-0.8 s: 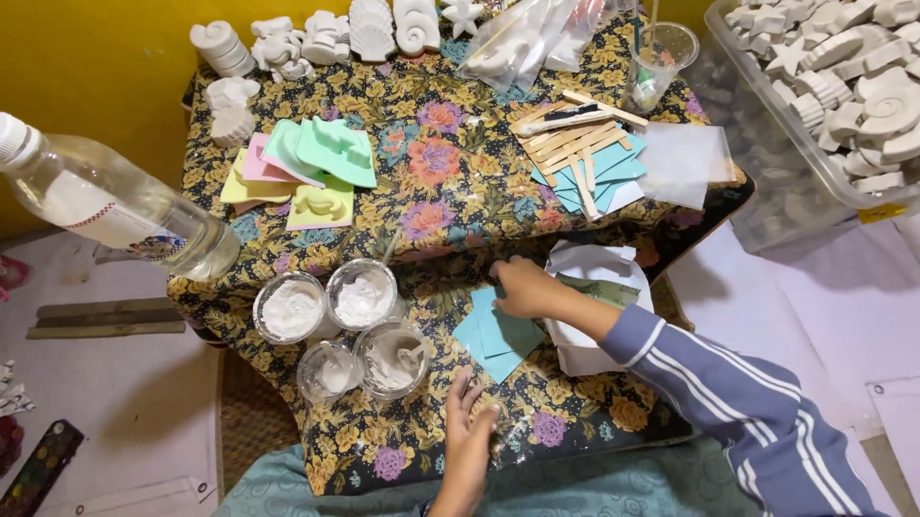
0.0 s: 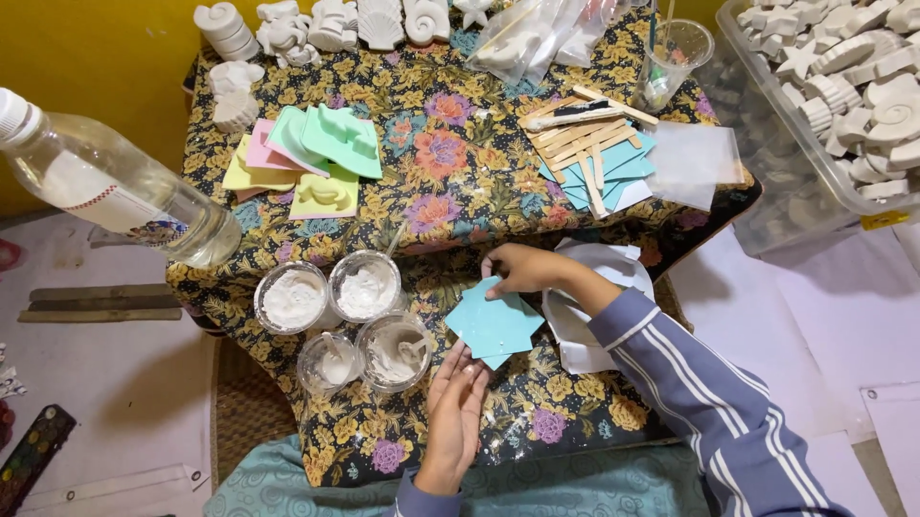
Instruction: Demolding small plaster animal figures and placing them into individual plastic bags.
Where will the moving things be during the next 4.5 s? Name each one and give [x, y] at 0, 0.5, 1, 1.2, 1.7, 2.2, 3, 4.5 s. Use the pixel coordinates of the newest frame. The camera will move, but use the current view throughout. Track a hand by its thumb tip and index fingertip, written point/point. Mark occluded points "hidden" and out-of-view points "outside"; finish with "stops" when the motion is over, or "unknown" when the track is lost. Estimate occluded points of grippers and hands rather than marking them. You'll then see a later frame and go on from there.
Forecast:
stack of light blue paper squares: [493, 322] [581, 273] [594, 264] [617, 273] [588, 250] [547, 241] [577, 173] [601, 150]
wooden popsicle stick bundle: [579, 136] [579, 136] [579, 136] [579, 136] [579, 136] [579, 136] [594, 112] [580, 128]
left hand: [470, 370]/[466, 340] [548, 293]/[551, 276] [549, 285]/[561, 263] [576, 295]/[602, 268] [565, 268]/[564, 265] [525, 263]/[516, 246] [570, 201]/[539, 184] [595, 220]/[565, 191]
right hand: [492, 297]/[491, 285] [597, 255]/[592, 238] [651, 275]/[658, 270] [657, 277]/[662, 271] [624, 220]/[637, 207] [607, 186]/[617, 206] [643, 156]/[637, 181] [655, 193]/[646, 175]

